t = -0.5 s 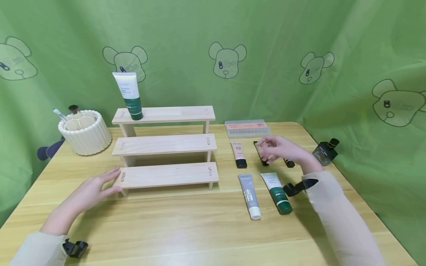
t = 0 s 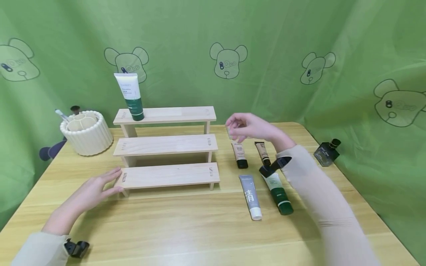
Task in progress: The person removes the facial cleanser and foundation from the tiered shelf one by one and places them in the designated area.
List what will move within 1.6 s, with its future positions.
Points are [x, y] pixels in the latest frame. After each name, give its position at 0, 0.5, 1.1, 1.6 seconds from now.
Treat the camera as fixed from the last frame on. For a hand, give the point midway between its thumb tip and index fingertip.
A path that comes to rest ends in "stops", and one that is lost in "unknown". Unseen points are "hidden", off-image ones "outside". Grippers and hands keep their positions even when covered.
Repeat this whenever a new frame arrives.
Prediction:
right hand: [238, 130] [205, 111] [167, 97] unknown

